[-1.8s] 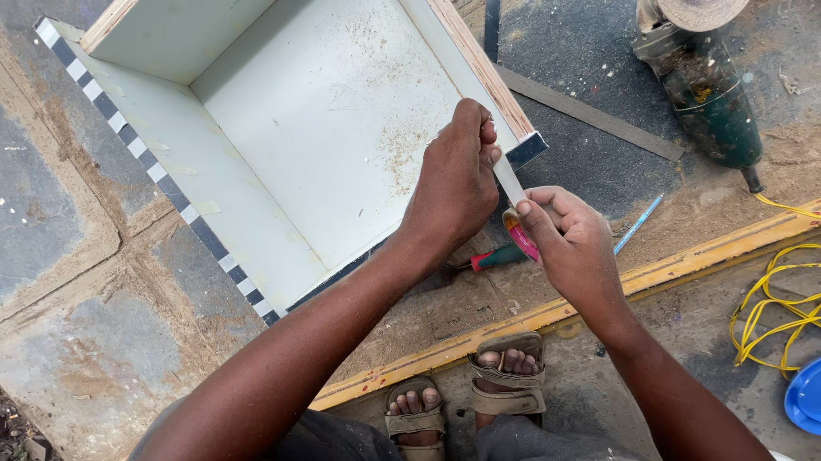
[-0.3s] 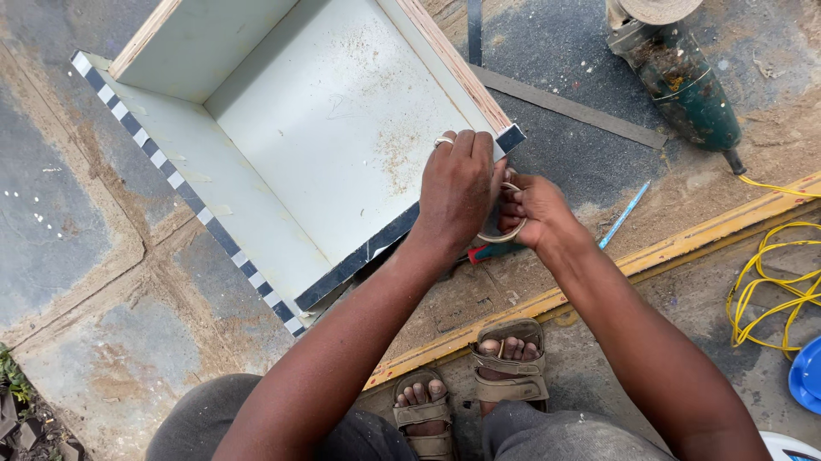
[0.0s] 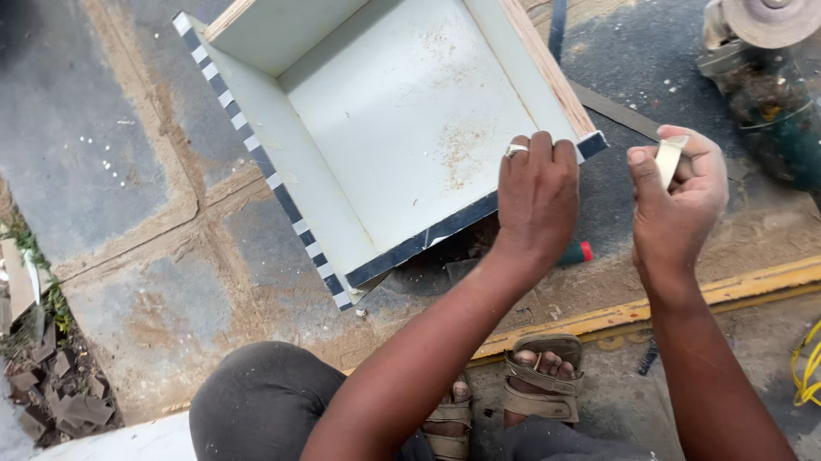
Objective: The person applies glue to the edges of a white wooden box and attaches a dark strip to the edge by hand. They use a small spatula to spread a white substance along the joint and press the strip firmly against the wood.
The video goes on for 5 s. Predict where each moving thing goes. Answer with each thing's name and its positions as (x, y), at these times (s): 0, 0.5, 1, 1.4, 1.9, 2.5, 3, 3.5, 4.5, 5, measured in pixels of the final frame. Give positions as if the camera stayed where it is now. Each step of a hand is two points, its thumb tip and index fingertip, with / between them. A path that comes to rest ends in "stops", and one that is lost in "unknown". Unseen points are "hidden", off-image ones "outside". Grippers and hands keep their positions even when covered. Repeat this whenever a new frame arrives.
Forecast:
roll of masking tape: (668, 166) (658, 147) (641, 207) (540, 236) (530, 232) (523, 248) (513, 269) (488, 247) (484, 276) (457, 267)
left hand: (558, 163)/(561, 166) (576, 169)/(573, 168) (546, 191)/(536, 171) (536, 245)/(516, 228) (520, 180)/(505, 190) (531, 205)/(514, 193) (508, 272)/(484, 248) (485, 194)/(468, 204) (487, 278)/(466, 253) (440, 213)/(431, 221)
right hand: (635, 149)/(663, 136) (621, 154)/(638, 138) (665, 182)/(659, 151) (544, 256)/(561, 197) (532, 204)/(526, 219) (532, 201)/(524, 222) (517, 276)/(518, 228) (489, 223)/(486, 242) (492, 286)/(484, 241) (454, 254)/(444, 270)

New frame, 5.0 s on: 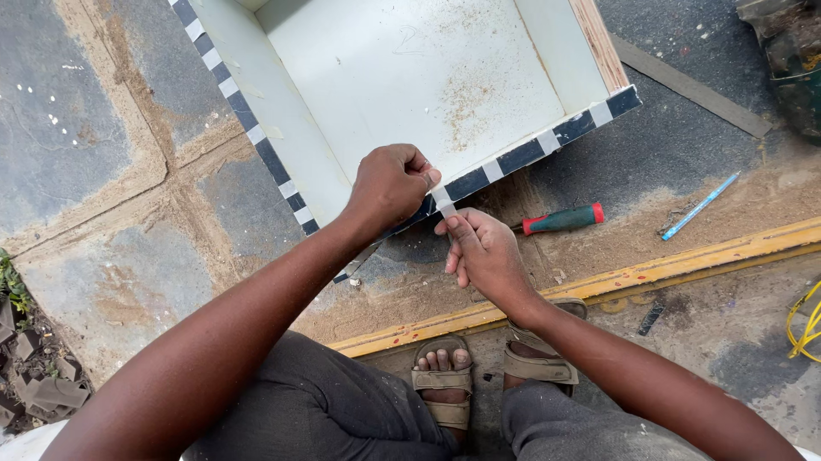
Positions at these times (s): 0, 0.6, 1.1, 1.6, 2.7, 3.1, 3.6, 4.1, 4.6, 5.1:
roll of masking tape: (454, 230) (458, 227) (477, 262) (419, 259) (462, 264) (419, 247) (372, 261) (377, 256) (383, 280) (438, 255)
left hand: (437, 173)/(426, 182) (451, 213)/(431, 198) (454, 227)/(426, 173) (386, 192)/(378, 200) (418, 221)/(393, 190) (401, 212)/(391, 214) (344, 218)/(341, 219) (360, 214)/(349, 226) (360, 232)/(344, 226) (358, 223)/(344, 215)
right hand: (452, 217)/(440, 234) (456, 202)/(450, 224) (479, 260)/(463, 218) (419, 248)/(411, 258) (462, 242)/(448, 223) (420, 245)/(431, 196) (364, 255)/(372, 266) (367, 243)/(371, 255) (382, 236)/(378, 247) (415, 250)/(413, 250)

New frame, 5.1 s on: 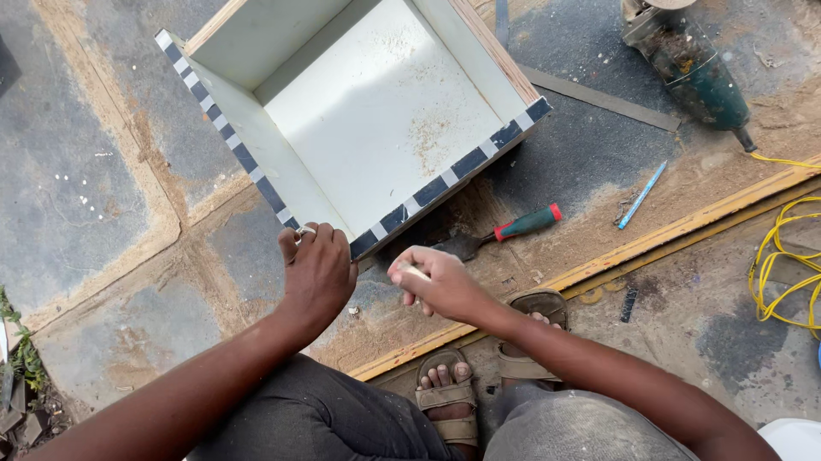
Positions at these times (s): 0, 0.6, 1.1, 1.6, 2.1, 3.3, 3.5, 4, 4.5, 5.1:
white wooden box: (359, 102) (346, 126) (365, 137) (350, 121) (357, 116) stops
roll of masking tape: (416, 274) (575, 105) (578, 99) (581, 93) (637, 110) (631, 176) stops
left hand: (348, 262)/(335, 255) (303, 231)/(298, 238) (315, 236)/(314, 249) (301, 212)/(306, 239) (288, 201)/(243, 194) (345, 279)/(342, 279) (340, 291)/(343, 287) (346, 283)/(349, 287) (435, 253)/(411, 216) (544, 174)/(526, 143)
right hand: (399, 277)/(399, 279) (556, 120)/(565, 97) (571, 105)/(572, 91) (568, 104)/(570, 83) (634, 112)/(655, 68) (505, 183)/(497, 153) (507, 182)/(497, 156) (509, 173)/(502, 158) (521, 178)/(511, 128) (561, 162)/(566, 123)

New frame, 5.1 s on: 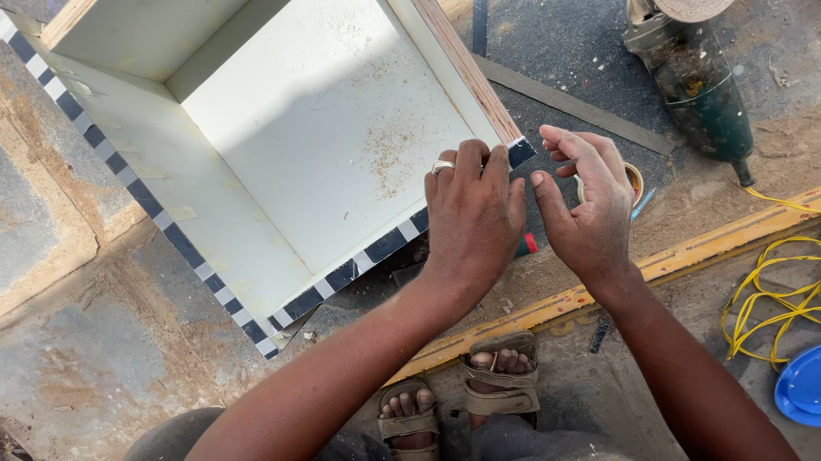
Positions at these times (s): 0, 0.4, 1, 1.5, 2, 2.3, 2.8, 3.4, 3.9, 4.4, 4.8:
roll of masking tape: (613, 186) (613, 186) (613, 186) (613, 182) (589, 189) (587, 181) (577, 152) (565, 130) (553, 135) (558, 194) (574, 148)
left hand: (517, 190)/(498, 153) (508, 196)/(488, 159) (408, 248)/(385, 198) (469, 237)/(461, 192) (552, 207)/(527, 195) (514, 168)/(498, 188) (528, 185)/(502, 188) (511, 172)/(485, 168) (502, 178)/(525, 138) (490, 176)/(521, 148) (501, 191)/(479, 155)
right hand: (537, 176)/(545, 133) (535, 166)/(522, 137) (497, 212)/(507, 161) (575, 205)/(599, 178) (584, 217)/(580, 188) (560, 179)/(568, 165) (552, 181)/(549, 166) (531, 149)/(545, 135) (521, 156)/(527, 155) (521, 164)/(535, 173) (548, 156)/(565, 109)

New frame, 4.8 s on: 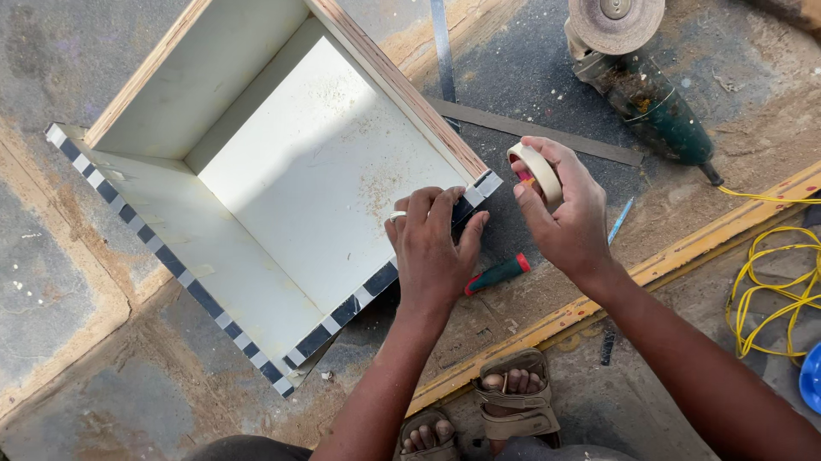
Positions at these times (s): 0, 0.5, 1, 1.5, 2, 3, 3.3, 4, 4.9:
white wooden box: (282, 179) (282, 179) (282, 179) (282, 179) (282, 179) (318, 143) (304, 155) (150, 196) (241, 271)
roll of masking tape: (535, 174) (518, 182) (567, 169) (595, 197) (571, 208) stops
left hand: (482, 219)/(457, 190) (479, 216)/(465, 191) (474, 223)/(459, 197) (380, 298)/(361, 286) (365, 307)/(328, 276) (228, 203)/(205, 200) (196, 212)/(176, 209) unknown
right hand: (516, 183)/(523, 142) (518, 198)/(498, 161) (547, 169)/(552, 133) (562, 219)/(562, 172) (567, 212)/(557, 181) (382, 55)/(413, 21) (397, 70)/(434, 61) (283, 331)/(292, 325) (207, 375)/(246, 389)

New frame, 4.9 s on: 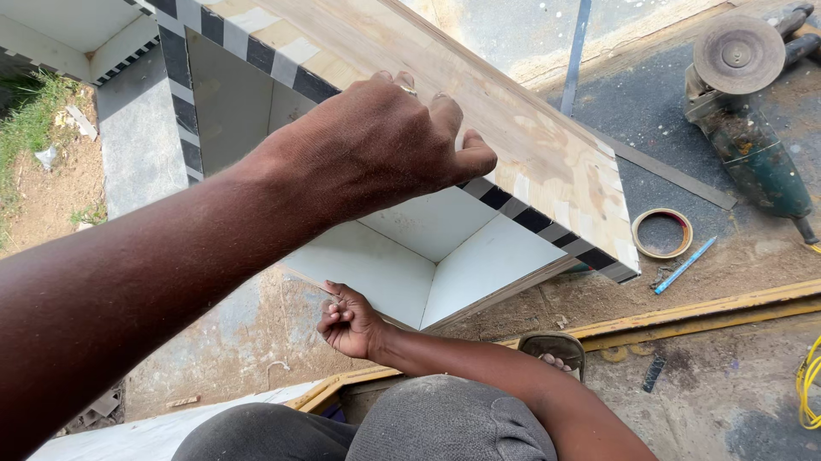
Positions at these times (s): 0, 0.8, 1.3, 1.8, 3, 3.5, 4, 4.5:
white wooden box: (391, 192) (448, 155) (476, 159) (458, 156) (468, 143) stops
long dark blue edging strip: (576, 54) (576, 54) (576, 54) (576, 54) (644, 113) (753, 8) (727, 199) (616, 137)
gray-brown edging strip: (661, 169) (661, 169) (661, 169) (661, 169) (763, 225) (741, 167) (535, 226) (565, 239)
left hand: (423, 145)/(457, 126) (490, 49)/(528, 38) (535, 67)/(558, 65) (544, 102)/(570, 90) (459, 281)/(459, 230) (491, 242)/(482, 204) (539, 270)/(561, 256) (460, 218)/(463, 219)
right hand: (319, 273)/(339, 298) (462, 268)/(479, 280) (462, 269)/(474, 280) (619, 211)/(620, 198) (653, 153)/(672, 131) (772, 87)/(777, 32) (585, 249)/(608, 227) (566, 241)/(599, 212)

